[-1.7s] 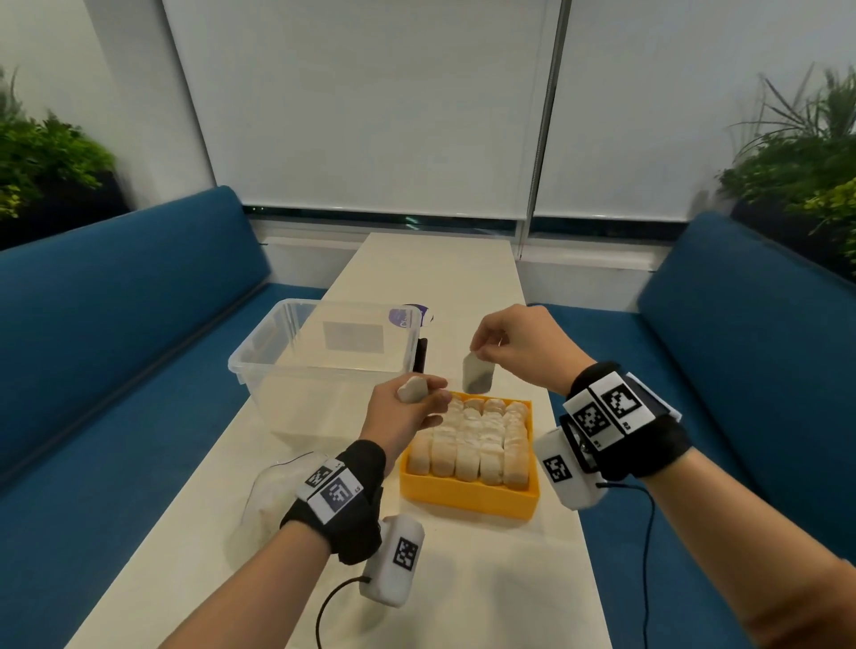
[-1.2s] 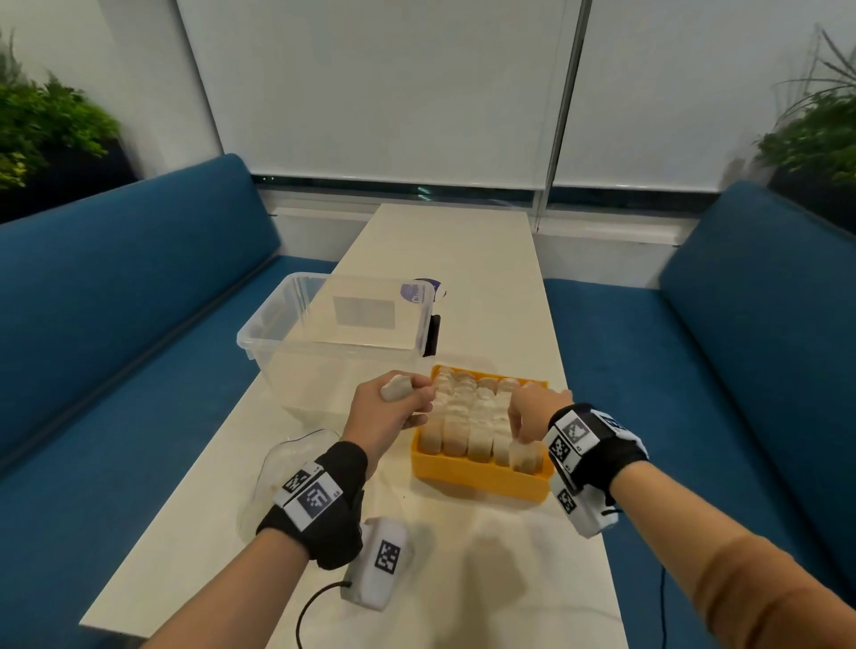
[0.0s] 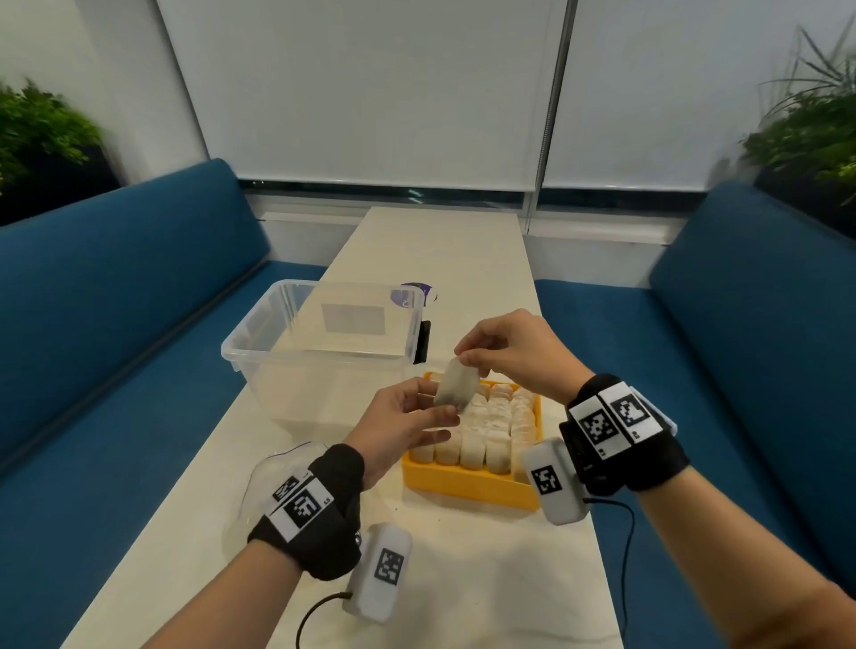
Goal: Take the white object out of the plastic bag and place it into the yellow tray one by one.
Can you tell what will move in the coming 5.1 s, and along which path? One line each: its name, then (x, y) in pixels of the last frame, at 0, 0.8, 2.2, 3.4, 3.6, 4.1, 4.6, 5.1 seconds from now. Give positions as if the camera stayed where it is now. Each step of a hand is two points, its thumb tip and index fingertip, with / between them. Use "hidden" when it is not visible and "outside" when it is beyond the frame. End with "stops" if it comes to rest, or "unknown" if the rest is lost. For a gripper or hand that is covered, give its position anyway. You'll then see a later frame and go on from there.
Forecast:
clear plastic bag: (274, 484) (274, 484) (317, 523) (317, 539) (330, 522) stops
white tea bag: (456, 384) (504, 464) hidden hidden hidden hidden hidden hidden
white tea bag: hidden hidden hidden hidden (244, 481) (255, 440) (276, 425) (319, 414)
white tea bag: hidden hidden hidden hidden hidden (231, 489) (240, 445) (286, 435)
white tea bag: hidden hidden hidden hidden hidden hidden (252, 480) (296, 466)
left hand: (455, 411)/(454, 396) (432, 431)/(434, 414) (262, 555)/(280, 476) (264, 476)/(269, 472) (257, 462)/(279, 461) (242, 445)/(280, 442) (280, 442)/(282, 460) (324, 439)/(328, 435)
right hand: (461, 353)/(456, 350) (504, 449)/(496, 451) (319, 548)/(344, 479) (307, 525)/(323, 475) (243, 481)/(265, 451) (289, 409)/(265, 413) (316, 389)/(299, 395) (345, 379)/(337, 378)

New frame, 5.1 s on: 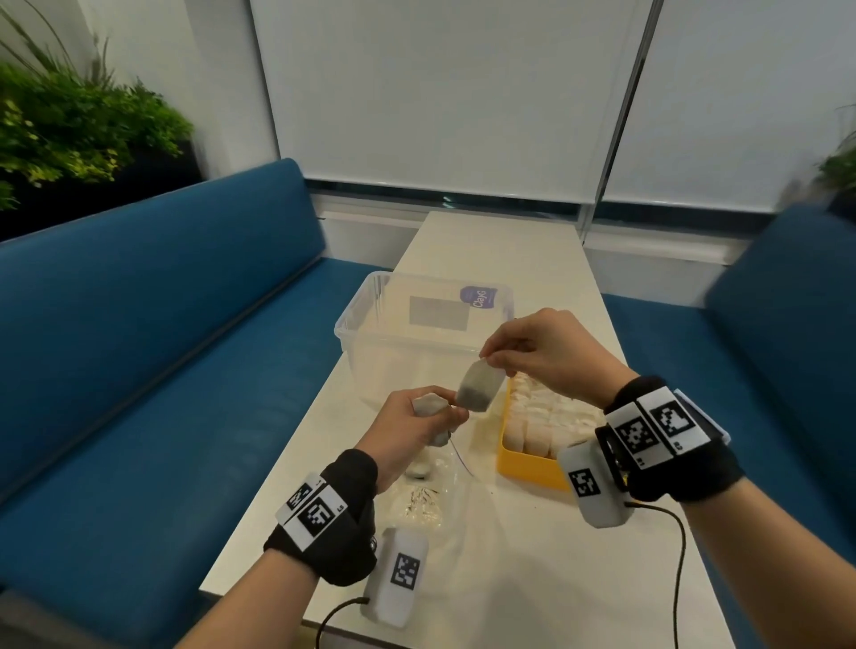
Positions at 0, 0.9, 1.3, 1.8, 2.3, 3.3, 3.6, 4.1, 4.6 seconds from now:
white tea bag: (479, 385) (564, 447) (571, 442) (571, 442) (571, 442) (571, 442) (571, 442) hidden hidden
white tea bag: (429, 405) (449, 413) (449, 405) (482, 406) (484, 402) (505, 373) (520, 368) (542, 441) hidden
white tea bag: (439, 435) (450, 437) (454, 438) (456, 427) (462, 431) hidden hidden (454, 446) (465, 429)
left hand: (464, 413)/(468, 409) (480, 420)/(478, 424) (483, 411)/(478, 416) (469, 393)/(481, 386) (482, 397)/(477, 368) (500, 395)/(497, 390) (495, 390)/(494, 385) (485, 403)/(486, 395) (478, 383)/(486, 377)
right hand: (492, 357)/(483, 356) (567, 424)/(560, 429) (531, 395)/(524, 397) (489, 402)/(484, 392) (486, 405)/(484, 390) (503, 351)/(498, 353) (526, 345)/(521, 344) (541, 428)/(537, 429) (487, 424)/(491, 441)

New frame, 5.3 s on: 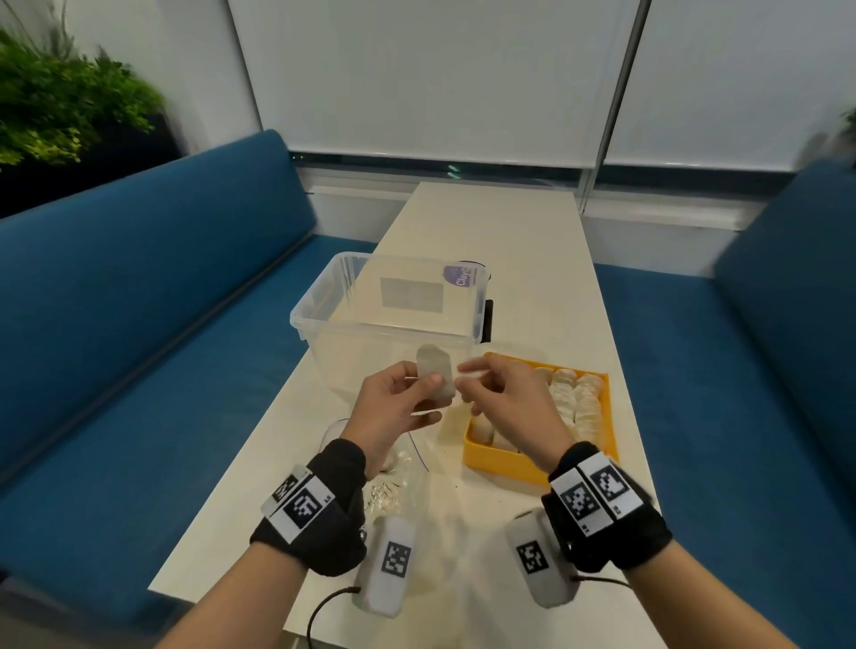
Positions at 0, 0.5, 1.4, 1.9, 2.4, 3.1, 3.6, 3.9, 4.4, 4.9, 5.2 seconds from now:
clear plastic bag: (393, 488) (393, 488) (393, 488) (393, 488) (369, 504) (371, 484) (357, 487) stops
white tea bag: (435, 371) (465, 373) (483, 430) (482, 427) (482, 427) (482, 427) hidden hidden hidden hidden hidden
white tea bag: hidden hidden hidden hidden hidden hidden (310, 417) (342, 429) (385, 426) (455, 416) (485, 398)
white tea bag: hidden hidden hidden hidden hidden hidden (326, 430) (348, 453) (365, 467) (423, 467) (456, 447)
left hand: (438, 377)/(442, 374) (441, 364)/(453, 356) (397, 397)/(399, 387) (369, 405)/(373, 396) (357, 459)/(371, 450) (365, 440)/(361, 445) (318, 419)/(326, 426) (345, 437)/(355, 436) (374, 449)/(377, 416) (451, 434)/(441, 417) (476, 405)/(460, 426)
right hand: (460, 376)/(456, 371) (474, 344)/(468, 361) (481, 422)/(481, 424) (495, 396)/(492, 390) (388, 474)/(378, 447) (410, 474)/(405, 421) (399, 447)/(388, 421) (337, 432)/(342, 392) (400, 412)/(392, 422) (444, 403)/(443, 408) (472, 374)/(474, 379)

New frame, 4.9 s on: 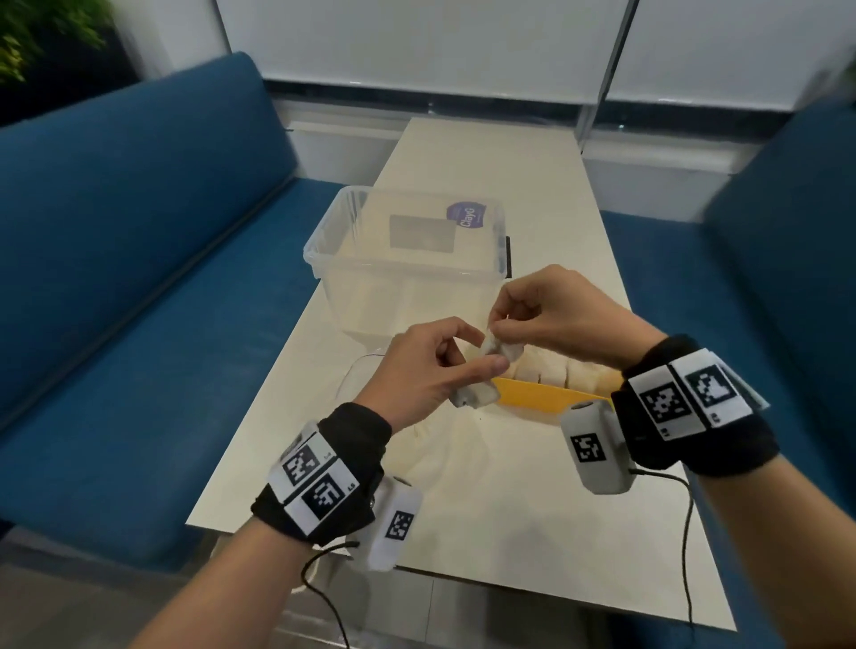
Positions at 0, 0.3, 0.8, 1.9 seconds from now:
white tea bag: (500, 344) (533, 325) (564, 308) (585, 372)
white tea bag: (473, 393) (507, 373) (511, 336) (554, 341)
left hand: (504, 359)/(488, 345) (527, 331)/(508, 353) (514, 335)/(510, 321) (551, 364)/(541, 337)
right hand: (494, 330)/(492, 334) (525, 298)/(526, 304) (574, 294)/(573, 299) (567, 320)/(562, 316)

